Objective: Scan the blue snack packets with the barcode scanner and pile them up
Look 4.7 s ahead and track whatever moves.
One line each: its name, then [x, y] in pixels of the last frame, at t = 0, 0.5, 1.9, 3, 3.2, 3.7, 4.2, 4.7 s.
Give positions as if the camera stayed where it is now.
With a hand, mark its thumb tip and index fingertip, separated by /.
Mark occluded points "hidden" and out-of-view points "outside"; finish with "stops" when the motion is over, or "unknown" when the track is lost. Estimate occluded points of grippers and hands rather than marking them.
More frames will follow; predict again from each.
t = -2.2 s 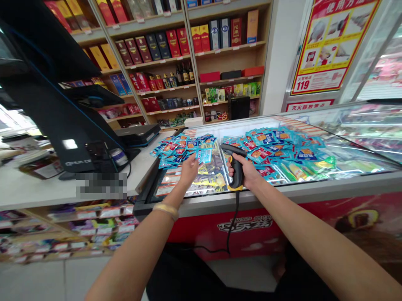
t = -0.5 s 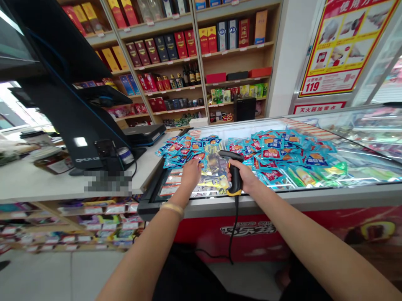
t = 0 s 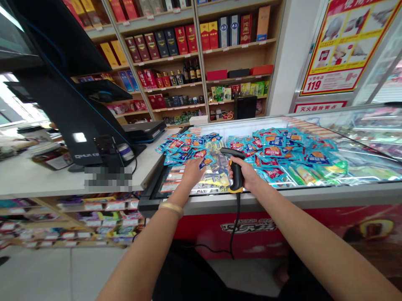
black and yellow barcode scanner: [236, 169] [235, 169] [232, 169] [277, 150] [260, 150] [239, 158] [236, 161] [236, 161]
blue snack packet: [205, 162] [201, 156] hidden [237, 147] hidden hidden hidden hidden
blue snack packet: hidden hidden hidden hidden hidden [202, 153] [205, 149] [211, 149]
left hand: [204, 166]/[204, 160] [194, 157]/[195, 165] unknown
right hand: [230, 158]/[230, 163] [228, 157]/[228, 163] [224, 158]/[224, 164] [272, 139]/[272, 144] [255, 139]/[255, 145] [233, 147]/[233, 152] [230, 151]/[231, 156] [229, 151]/[230, 156]

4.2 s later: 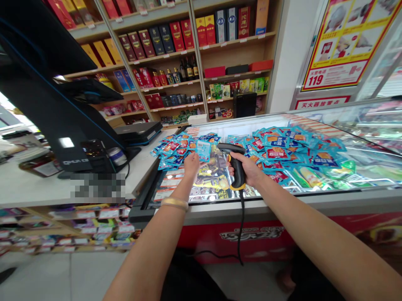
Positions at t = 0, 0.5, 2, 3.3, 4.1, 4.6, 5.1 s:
black and yellow barcode scanner: [236, 165] [236, 165] [236, 147] [229, 152] [227, 154] [273, 141] [262, 140]
blue snack packet: hidden hidden hidden [204, 139] [202, 139] [254, 147] hidden
left hand: [200, 153]/[202, 157] [203, 155]/[206, 159] [202, 147]/[195, 139] [201, 136]/[205, 143] [201, 138]/[204, 141] [259, 149]/[255, 140] [226, 143]/[225, 134]
right hand: [229, 154]/[230, 159] [228, 153]/[229, 160] [230, 136]/[230, 141] [223, 142]/[223, 146] [221, 143]/[221, 148] [269, 128]/[269, 133] [258, 127]/[258, 131]

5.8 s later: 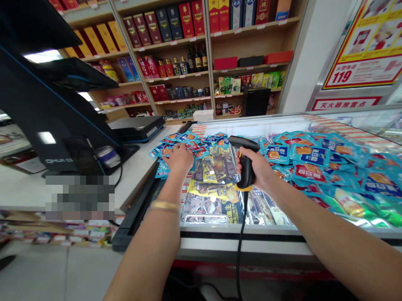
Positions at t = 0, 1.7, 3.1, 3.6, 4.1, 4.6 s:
black and yellow barcode scanner: [246, 162] [256, 159] [263, 151] [262, 156] stops
blue snack packet: hidden hidden hidden [227, 156] [222, 157] [213, 141]
left hand: [187, 150]/[185, 146] [219, 139]/[223, 136] [232, 141]/[225, 136] [234, 158]/[232, 153] [220, 152]/[219, 152] [209, 138]/[210, 142]
right hand: [238, 148]/[239, 155] [248, 142]/[248, 150] [259, 135]/[260, 142] [256, 141]/[257, 147] [256, 142]/[256, 148] [252, 143]/[253, 150]

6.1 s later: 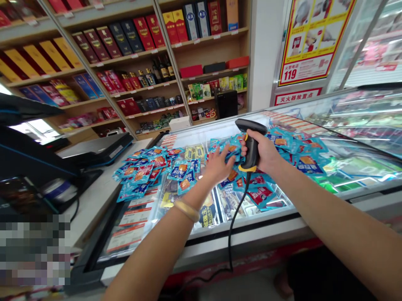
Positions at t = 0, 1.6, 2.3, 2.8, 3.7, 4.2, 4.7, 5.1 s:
black and yellow barcode scanner: [251, 145] [213, 171] [212, 174] [243, 149] [249, 144] [215, 165] [213, 169] [214, 168]
blue snack packet: [180, 171] hidden [179, 162] [219, 136] hidden hidden hidden hidden
blue snack packet: [187, 184] [187, 184] [187, 184] [187, 184] [187, 184] [185, 178] [187, 174] [173, 162]
right hand: [245, 131]/[246, 138] [204, 158]/[203, 164] [199, 161]/[201, 167] [236, 131]/[236, 140] [242, 127]/[243, 135] [205, 152]/[207, 158] stops

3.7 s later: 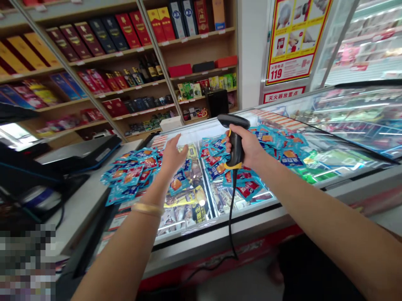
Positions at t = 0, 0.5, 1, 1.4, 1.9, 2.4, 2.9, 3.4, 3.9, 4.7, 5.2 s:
black and yellow barcode scanner: [236, 141] [205, 163] [203, 167] [203, 166] [202, 169] [202, 175] [202, 176] [233, 144] [267, 141] [199, 164] [199, 167]
blue snack packet: [179, 182] [176, 178] [178, 174] [163, 162] [166, 163] [161, 162] [162, 163] [198, 128] [234, 138] hidden hidden
blue snack packet: [186, 166] [186, 166] [186, 166] [186, 166] [186, 166] [186, 166] [186, 166] [186, 166] [186, 166] [180, 162] [172, 156]
left hand: [188, 146]/[184, 135] [192, 176]/[177, 158] [184, 185]/[174, 163] [175, 163]/[170, 151] [164, 154]/[168, 149] [157, 152]/[158, 148] [157, 153]/[160, 147] [205, 133]/[202, 122] [241, 142]/[236, 133] [185, 166]/[181, 168] [169, 159]/[164, 161]
right hand: [228, 125]/[229, 133] [195, 151]/[196, 157] [193, 155]/[195, 161] [194, 153]/[195, 159] [192, 156]/[192, 162] [187, 165]/[190, 171] [187, 165]/[190, 172] [225, 130]/[224, 136] [263, 127]/[261, 132] [191, 152]/[191, 158] [190, 154]/[191, 161]

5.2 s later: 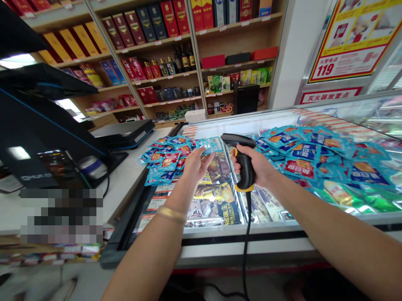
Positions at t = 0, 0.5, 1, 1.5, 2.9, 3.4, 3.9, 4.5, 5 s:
black and yellow barcode scanner: [244, 161] [243, 164] [243, 164] [283, 144] [233, 171] [231, 177] [229, 182] [292, 150] [301, 149]
blue snack packet: [210, 145] [210, 145] [209, 146] [253, 149] hidden hidden hidden hidden hidden
blue snack packet: hidden hidden hidden hidden [176, 153] [191, 154] [189, 156] [255, 145] [269, 157]
left hand: [206, 149]/[201, 149] [214, 151]/[206, 146] [213, 150]/[205, 145] [254, 156]/[254, 146] [180, 153]/[177, 148] [184, 147]/[190, 148] [183, 147]/[188, 149] [263, 151]/[259, 138] [268, 162]/[263, 144]
right hand: [234, 146]/[234, 153] [234, 148]/[233, 155] [233, 148]/[233, 155] [276, 128]/[274, 134] [223, 155]/[225, 163] [218, 161]/[218, 169] [213, 167]/[216, 175] [284, 131]/[283, 138] [294, 130]/[291, 138]

